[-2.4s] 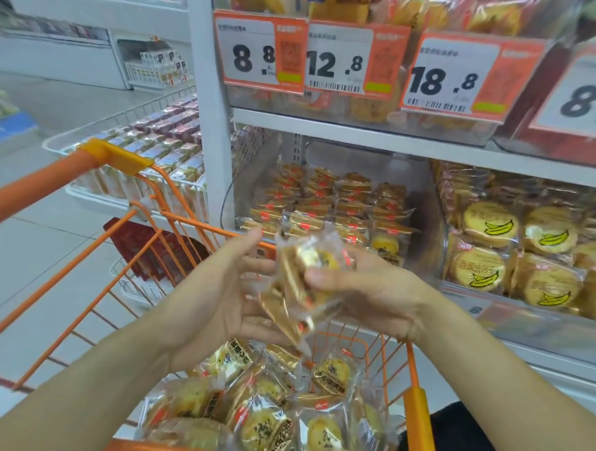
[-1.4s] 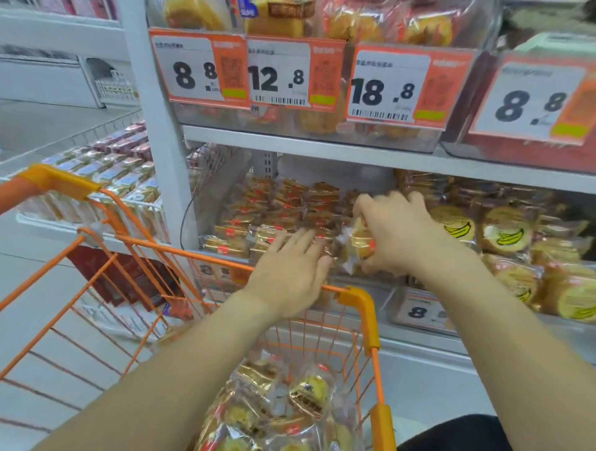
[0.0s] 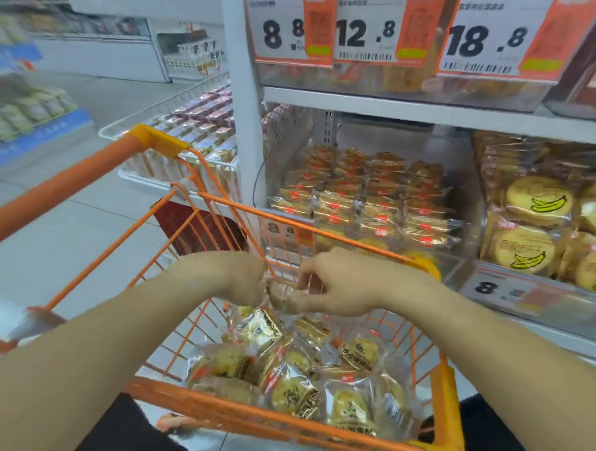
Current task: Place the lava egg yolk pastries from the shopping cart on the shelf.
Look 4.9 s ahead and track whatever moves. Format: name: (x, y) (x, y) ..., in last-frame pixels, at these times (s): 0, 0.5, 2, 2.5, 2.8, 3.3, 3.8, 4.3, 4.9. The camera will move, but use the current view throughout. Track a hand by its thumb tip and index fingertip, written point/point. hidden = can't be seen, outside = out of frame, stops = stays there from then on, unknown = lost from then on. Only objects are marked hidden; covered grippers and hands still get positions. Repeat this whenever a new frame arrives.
bunch of wrapped egg yolk pastries: hidden (266, 325) (297, 201) (302, 221) (308, 206) (328, 182) (325, 132) (318, 134) (311, 133)
left hand: (263, 294)/(249, 288) (260, 331)/(239, 325) (271, 199)/(287, 200) (310, 214)/(310, 216) (301, 206)/(303, 202) (301, 192)/(292, 180) (310, 241)/(291, 202) (312, 239)/(292, 202) (252, 267)/(254, 267)
right hand: (295, 303)/(303, 289) (282, 373)/(279, 343) (318, 208)/(312, 200) (298, 254)/(303, 198) (321, 229)/(323, 182) (316, 199)/(329, 167) (310, 142)/(328, 132) (305, 127)/(327, 133) (287, 306)/(301, 305)

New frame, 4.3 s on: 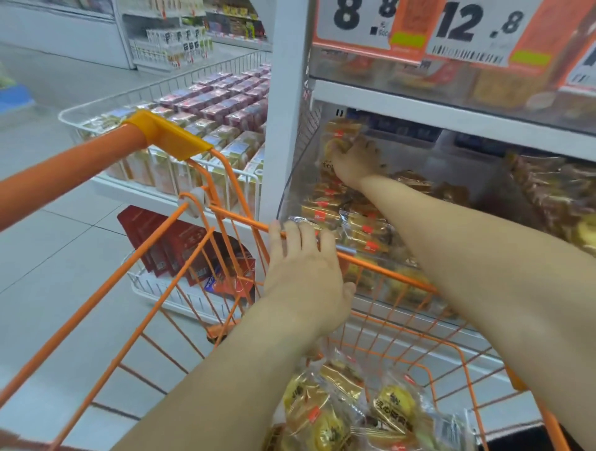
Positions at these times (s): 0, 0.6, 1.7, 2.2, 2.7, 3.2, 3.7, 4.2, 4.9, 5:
bunch of wrapped egg yolk pastries: (339, 144) (359, 139) stops
bunch of wrapped egg yolk pastries: hidden (315, 360) (356, 345) (369, 263) (360, 240) (368, 200) (334, 171) (330, 172) (337, 172) (337, 172)
left hand: (354, 272)/(324, 224) (276, 306)/(276, 304) (324, 333)/(307, 325) (335, 212)/(358, 241) (382, 223)/(357, 232) (331, 272)/(314, 234) (337, 286)/(312, 230) (340, 288)/(314, 237) (263, 444)/(229, 421) (258, 446)/(230, 428)
right hand: (329, 135)/(345, 143) (332, 364)/(343, 358) (385, 322)/(364, 293) (399, 220)/(379, 227) (397, 219)/(366, 209) (362, 222)/(381, 180) (330, 166)/(375, 140) (328, 161)/(372, 147) (358, 405)/(294, 368) (372, 410)/(305, 374)

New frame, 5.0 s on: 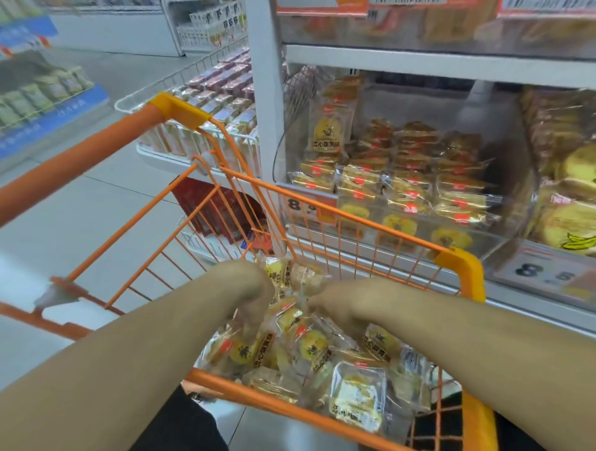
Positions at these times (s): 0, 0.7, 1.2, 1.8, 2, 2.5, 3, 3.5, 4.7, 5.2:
bunch of wrapped egg yolk pastries: (287, 318) (301, 272) (318, 239) (311, 200) (309, 197) (314, 275) (312, 177) (327, 132) (312, 153) (312, 153)
bunch of wrapped egg yolk pastries: hidden hidden hidden hidden hidden hidden hidden hidden (341, 372) (328, 351)
left hand: (256, 340)/(237, 327) (288, 243)/(253, 245) (301, 206)/(306, 233) (274, 181)/(296, 197) (267, 168)/(301, 187) (326, 272)/(333, 235) (312, 151)/(296, 143) (324, 215)/(308, 172) (268, 240)/(273, 244) unknown
right hand: (356, 332)/(305, 304) (336, 315)/(315, 281) (330, 185)/(334, 212) (346, 174)/(328, 197) (336, 180)/(321, 219) (329, 273)/(315, 186) (288, 201)/(317, 169) (302, 138)/(328, 145) (306, 220)/(316, 229) unknown

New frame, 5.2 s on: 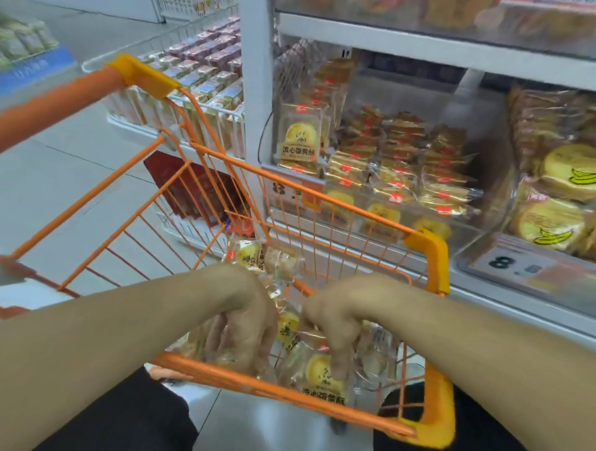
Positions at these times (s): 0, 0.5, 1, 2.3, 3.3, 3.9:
bunch of wrapped egg yolk pastries: (310, 337) (295, 310) (309, 201) (359, 142) (387, 103) (380, 91)

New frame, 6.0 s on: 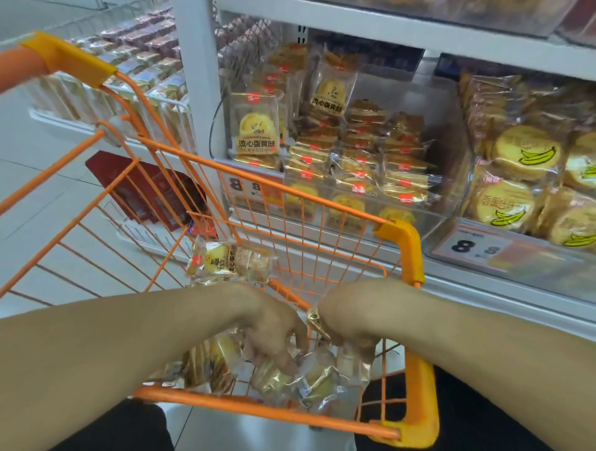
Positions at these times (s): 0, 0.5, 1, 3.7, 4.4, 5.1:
bunch of wrapped egg yolk pastries: hidden (325, 320) (314, 161) (328, 100) (328, 100) hidden
bunch of wrapped egg yolk pastries: (275, 379) (275, 379) (275, 379) (291, 345) (335, 223) (337, 108)

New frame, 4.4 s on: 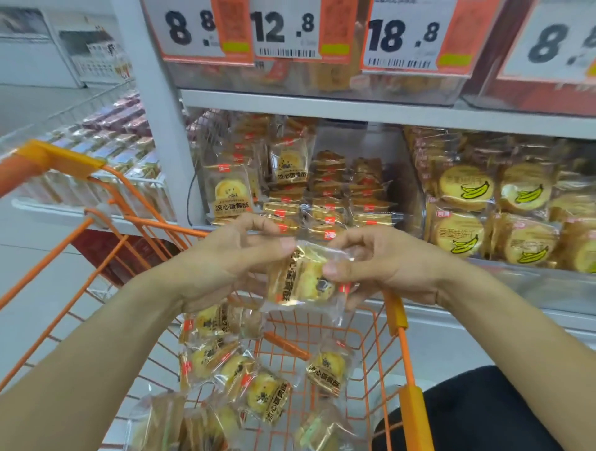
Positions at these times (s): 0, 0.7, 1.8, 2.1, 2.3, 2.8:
bunch of wrapped egg yolk pastries: (307, 277) (298, 171) (285, 172) stops
wrapped egg yolk pastry: (321, 430) (321, 430) (321, 430) (316, 379) (312, 343) (302, 241)
left hand: (293, 245)/(290, 241) (291, 238)/(265, 190) (329, 371)/(309, 369) unknown
right hand: (327, 278)/(322, 264) (290, 163)/(314, 146) (366, 365)/(363, 350) unknown

